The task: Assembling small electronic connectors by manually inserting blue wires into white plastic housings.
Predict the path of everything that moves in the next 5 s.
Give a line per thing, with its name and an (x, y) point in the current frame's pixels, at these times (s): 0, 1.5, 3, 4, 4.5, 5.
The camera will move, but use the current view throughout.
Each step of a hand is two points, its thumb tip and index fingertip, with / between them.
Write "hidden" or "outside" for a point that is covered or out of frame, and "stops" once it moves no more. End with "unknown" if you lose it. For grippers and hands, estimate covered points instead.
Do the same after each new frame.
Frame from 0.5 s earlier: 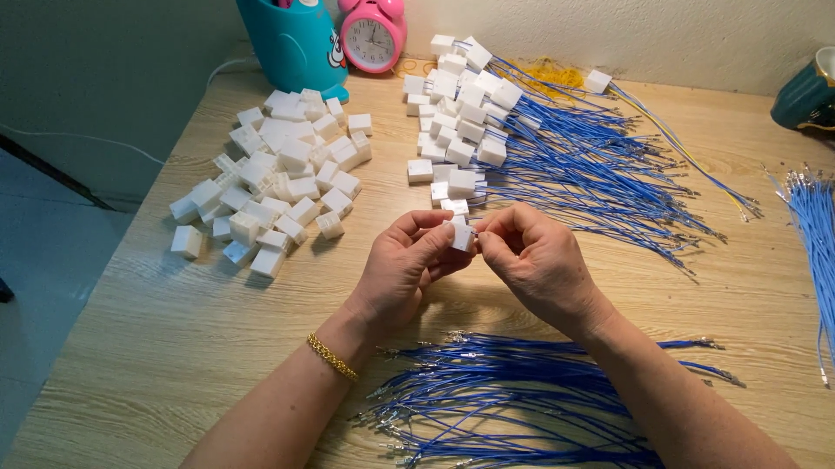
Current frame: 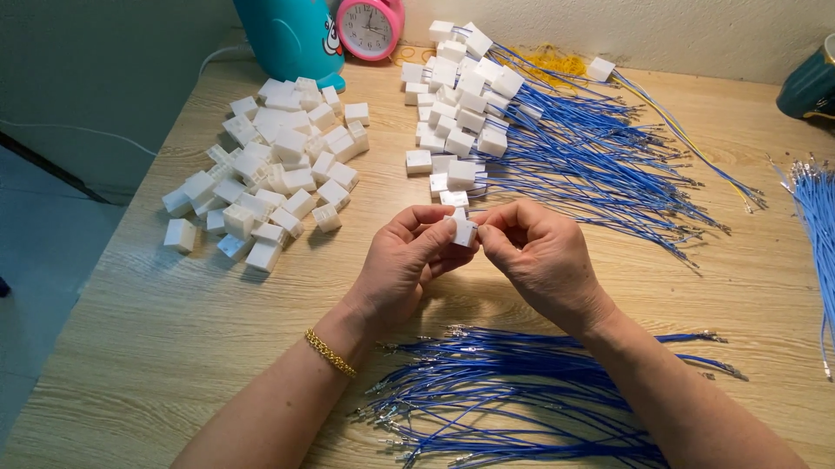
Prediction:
white plastic connector housing: (463, 232) (417, 219) (449, 220) (444, 223) (448, 224) (454, 227)
blue wire with metal terminals: (480, 229) (536, 236) (476, 214) (481, 217) (473, 217) hidden
blue wire with metal terminals: hidden (554, 306) (475, 225) (483, 225) (475, 226) hidden
left hand: (453, 221)/(453, 212) (404, 211)/(405, 200) (432, 216)/(442, 200) (430, 215)/(444, 202) (435, 215)/(444, 201) (443, 219)/(449, 204)
right hand: (476, 227)/(478, 231) (680, 262)/(659, 263) (486, 227)/(478, 226) (490, 227)/(492, 233) (480, 224)/(481, 229) (469, 225)/(475, 226)

